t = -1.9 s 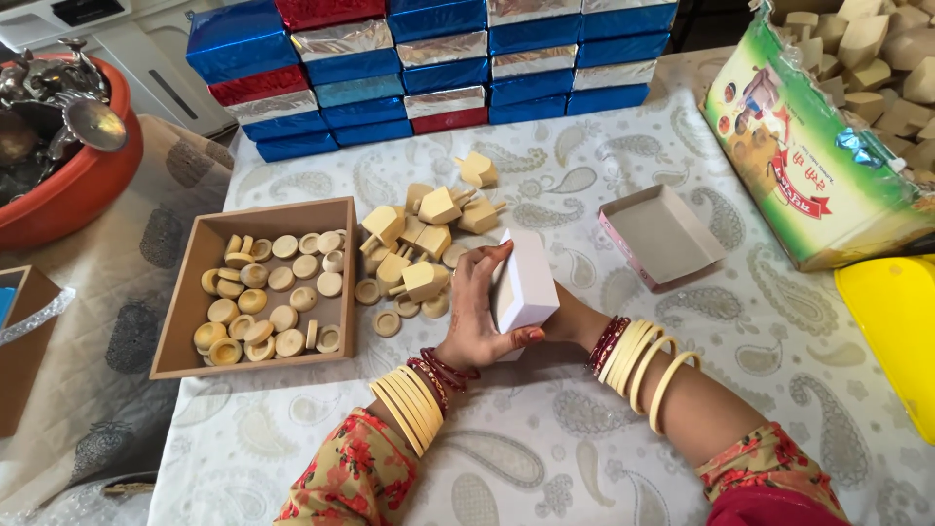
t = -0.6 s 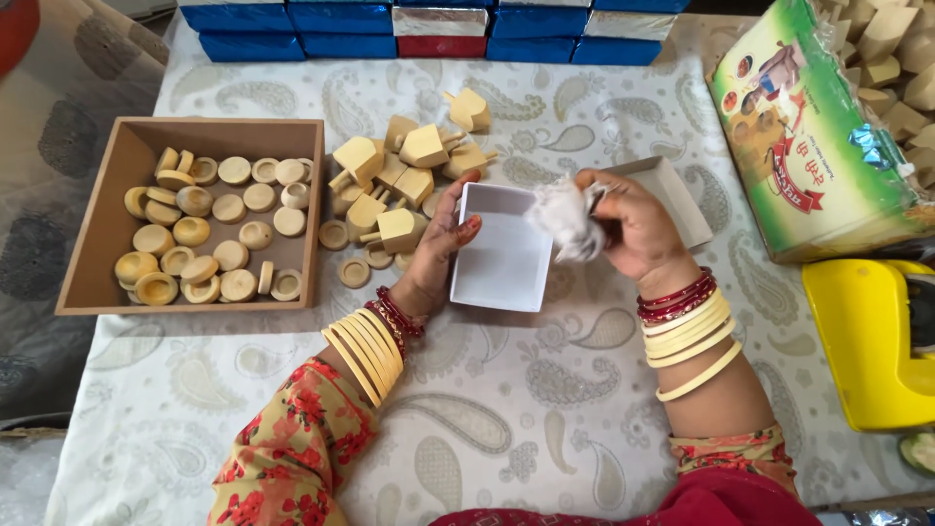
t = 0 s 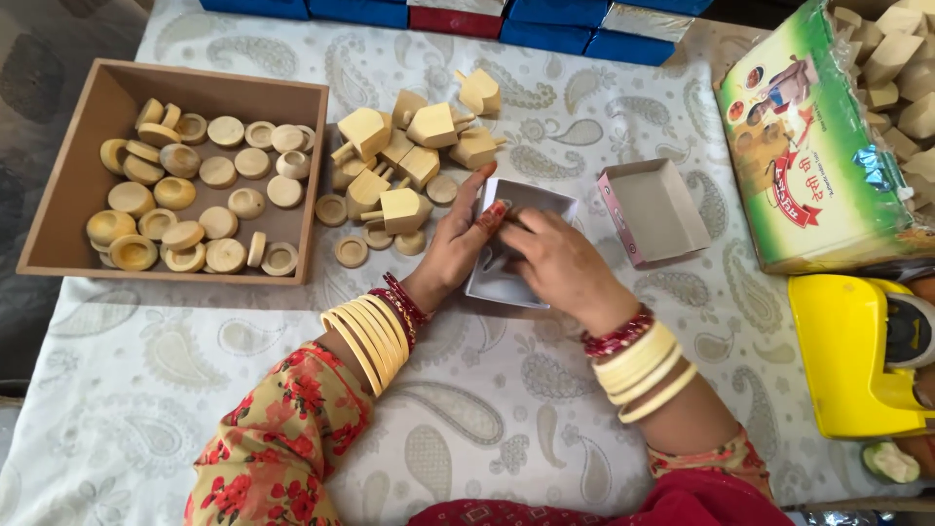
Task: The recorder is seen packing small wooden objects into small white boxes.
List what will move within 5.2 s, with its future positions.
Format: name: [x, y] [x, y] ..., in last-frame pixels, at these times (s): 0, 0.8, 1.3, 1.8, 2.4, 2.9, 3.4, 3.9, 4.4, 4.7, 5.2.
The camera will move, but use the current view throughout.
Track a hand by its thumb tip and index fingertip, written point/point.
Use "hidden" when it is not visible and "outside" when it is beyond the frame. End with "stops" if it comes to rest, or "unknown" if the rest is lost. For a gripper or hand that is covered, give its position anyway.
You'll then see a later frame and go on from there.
small white box base: [522, 243] [522, 241] [522, 233] [529, 187] [533, 183] [499, 171] [572, 135] [541, 143] stops
printed box lid with pink sides: [653, 212] [653, 212] [653, 212] [653, 212] [653, 212] [653, 212] [653, 212] [653, 212] [523, 257] [510, 287] [506, 263]
white wiping cloth: [501, 251] hidden hidden hidden hidden [579, 249] [603, 206] [598, 200] [554, 284] [545, 237] [520, 228]
left hand: [494, 211]/[490, 168] [497, 215]/[491, 173] [509, 220]/[493, 179] [498, 224]/[493, 188] [517, 230]/[499, 180] [479, 192]/[446, 153] [465, 180]/[430, 142] [483, 204]/[458, 159] [525, 242]/[507, 186] [507, 242]/[497, 195] [480, 217]/[488, 192]
right hand: [516, 267]/[497, 242] [511, 252]/[499, 243] [530, 210]/[528, 195] [518, 242]/[506, 215] [513, 227]/[507, 195] [585, 208]/[571, 216] [598, 160]/[618, 129] [606, 157]/[643, 129] [532, 258]/[531, 244] [555, 245]/[549, 221] [492, 281]/[491, 268]

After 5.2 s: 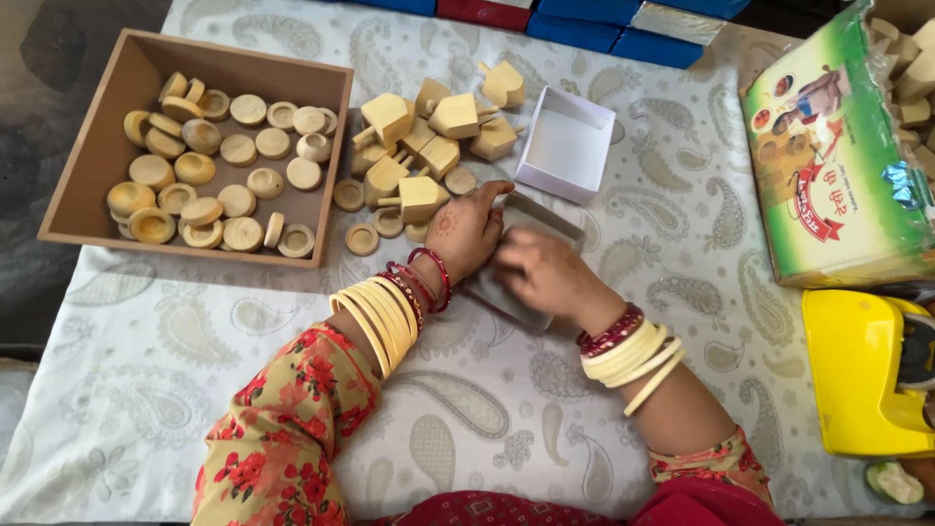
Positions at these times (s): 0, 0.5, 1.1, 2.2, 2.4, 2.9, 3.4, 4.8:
printed box lid with pink sides: [519, 263] [527, 262] [538, 253] [532, 245] [536, 248] [539, 242] [530, 245] [530, 243]
white wiping cloth: [539, 229] [508, 219] [534, 230] [618, 182] [597, 204] [530, 263] [537, 206] [566, 275]
left hand: [497, 215]/[507, 189] [497, 223]/[495, 177] [497, 226]/[505, 195] [517, 205]/[506, 192] [538, 232]/[512, 181] [535, 298]/[535, 189] [507, 303]/[524, 176] [502, 297]/[531, 194]
right hand: [506, 280]/[505, 266] [520, 230]/[516, 214] [547, 233]/[543, 223] [620, 178]/[630, 178] [596, 194]/[608, 189] [534, 278]/[533, 260] [535, 239]/[529, 216] [568, 282]/[567, 259]

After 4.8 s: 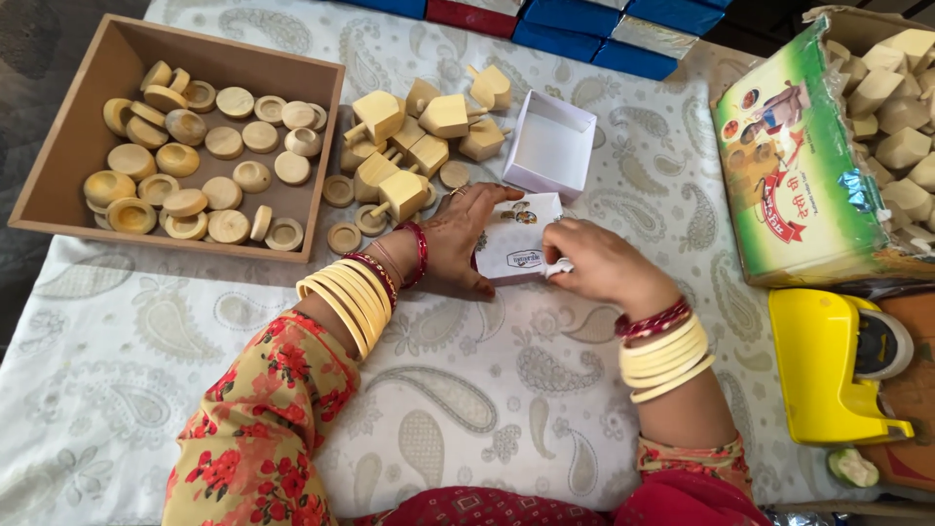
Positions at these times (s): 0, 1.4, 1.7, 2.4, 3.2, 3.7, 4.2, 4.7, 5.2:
small white box base: [551, 145] [551, 145] [551, 145] [551, 145] [551, 145] [551, 145] [551, 145] [511, 209] [525, 218]
printed box lid with pink sides: [519, 238] [513, 285] [527, 276] [546, 283] [538, 236] [668, 166] [676, 180] stops
white wiping cloth: [557, 266] [471, 268] [494, 253] [536, 226] [662, 262] stops
wooden spinning top: [403, 194] [403, 194] [403, 194] [403, 194] [403, 194] [403, 194] [418, 188] [431, 182] [444, 176]
left hand: [490, 293]/[518, 191] [480, 210]/[520, 165] [494, 267]/[517, 172] [505, 314]/[522, 248] [510, 266]/[508, 203] [498, 212]/[496, 181] [445, 146]/[444, 125] [455, 185]/[428, 140] [422, 194]/[431, 160]
right hand: [555, 278]/[554, 255] [497, 281]/[483, 272] [497, 258]/[483, 239] [547, 230]/[539, 220] [556, 298]/[544, 207] [683, 177]/[683, 159] [578, 186]/[595, 154] [482, 268]/[481, 241] [556, 185]/[560, 163]

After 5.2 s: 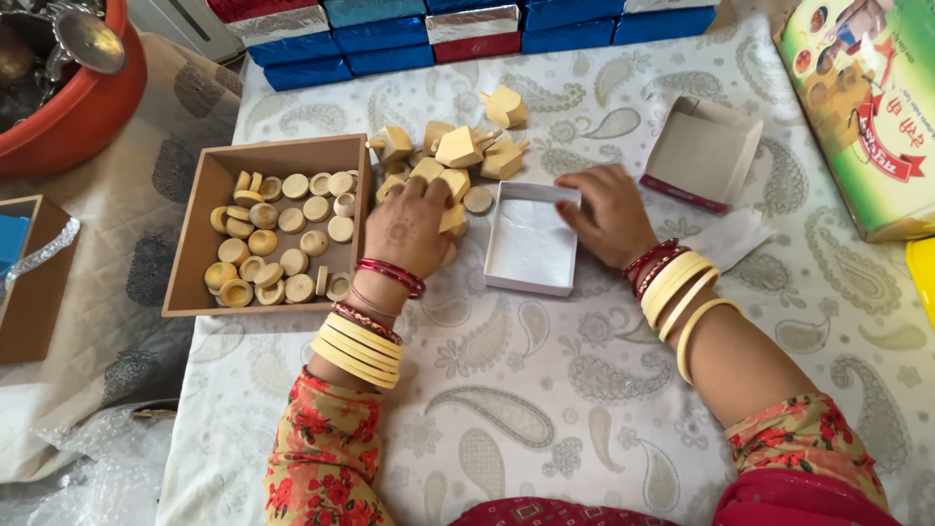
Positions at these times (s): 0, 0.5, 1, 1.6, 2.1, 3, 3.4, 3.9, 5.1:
wooden spinning top: [450, 218] [520, 213] [533, 223] [562, 241] [562, 241] stops
wooden spinning top: [403, 224] [403, 224] [403, 224] [426, 208] [513, 240] [508, 239] [516, 252] stops
round wooden disc: [406, 267] [406, 267] [406, 267] [406, 267] [406, 267] [406, 267] [406, 267] hidden [551, 209]
left hand: [441, 236]/[441, 205] [497, 226]/[493, 194] [479, 227]/[477, 175] [431, 222]/[414, 192] [519, 252]/[513, 213] [522, 248]/[507, 214] [417, 245]/[405, 226] [414, 266]/[416, 237] [555, 221]/[554, 202]
right hand: [562, 197]/[567, 172] [533, 249]/[527, 210] [529, 263]/[527, 235] [548, 255]/[543, 224] [549, 258]/[539, 219] [550, 248]/[550, 227] [584, 225]/[560, 195] [583, 218]/[570, 191] [574, 217]/[566, 187]

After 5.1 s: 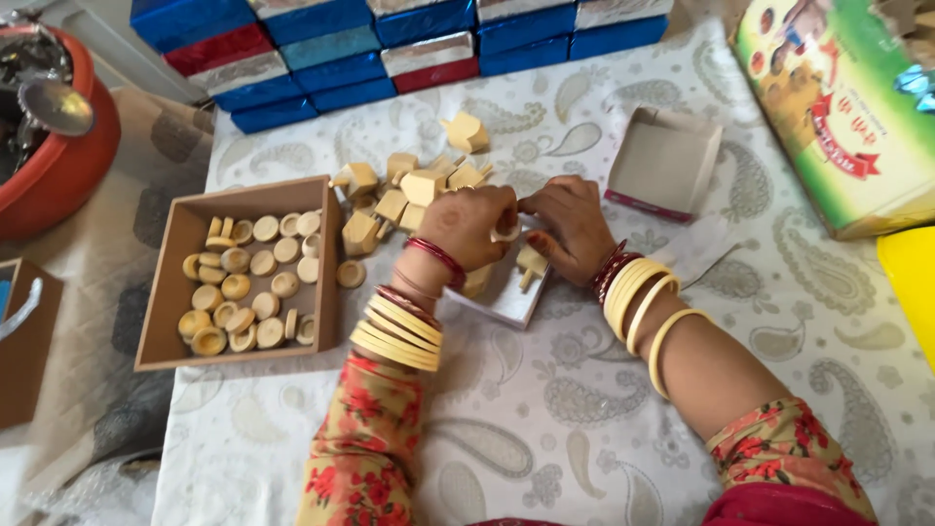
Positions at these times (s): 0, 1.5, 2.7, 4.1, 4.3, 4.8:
round wooden disc: [504, 229] [483, 235] [483, 235] [493, 239] stops
left hand: [509, 241]/[506, 222] [501, 348]/[502, 299] [462, 277]/[470, 282] [509, 297]/[503, 291] [517, 297]/[509, 291] [453, 257]/[445, 244]
right hand: [523, 237]/[518, 206] [504, 254]/[499, 238] [510, 244]/[507, 227] stops

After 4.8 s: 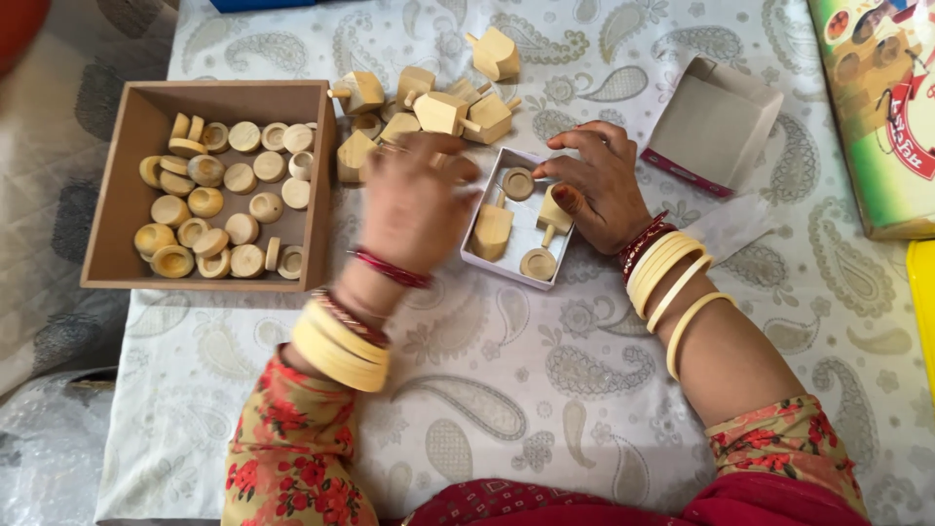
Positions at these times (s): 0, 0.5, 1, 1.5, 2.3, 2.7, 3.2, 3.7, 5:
round wooden disc: [434, 193] [437, 195] [470, 196] [444, 192] [530, 202] [526, 206] [510, 201] [514, 200] [511, 192]
left hand: [480, 200]/[473, 184] [420, 222]/[427, 190] [475, 209]/[477, 180] [437, 201]/[429, 184] [496, 189]/[500, 172] [509, 228]/[500, 195] [510, 242]/[487, 173] [508, 239]/[489, 170] [511, 236]/[500, 170]
right hand: [550, 192]/[539, 173] [555, 187]/[547, 170] [558, 190]/[548, 171] [554, 192]/[548, 173] [537, 222]/[547, 187] [542, 215]/[539, 185] [531, 217]/[526, 200] [529, 216]/[523, 205] [544, 217]/[535, 205]

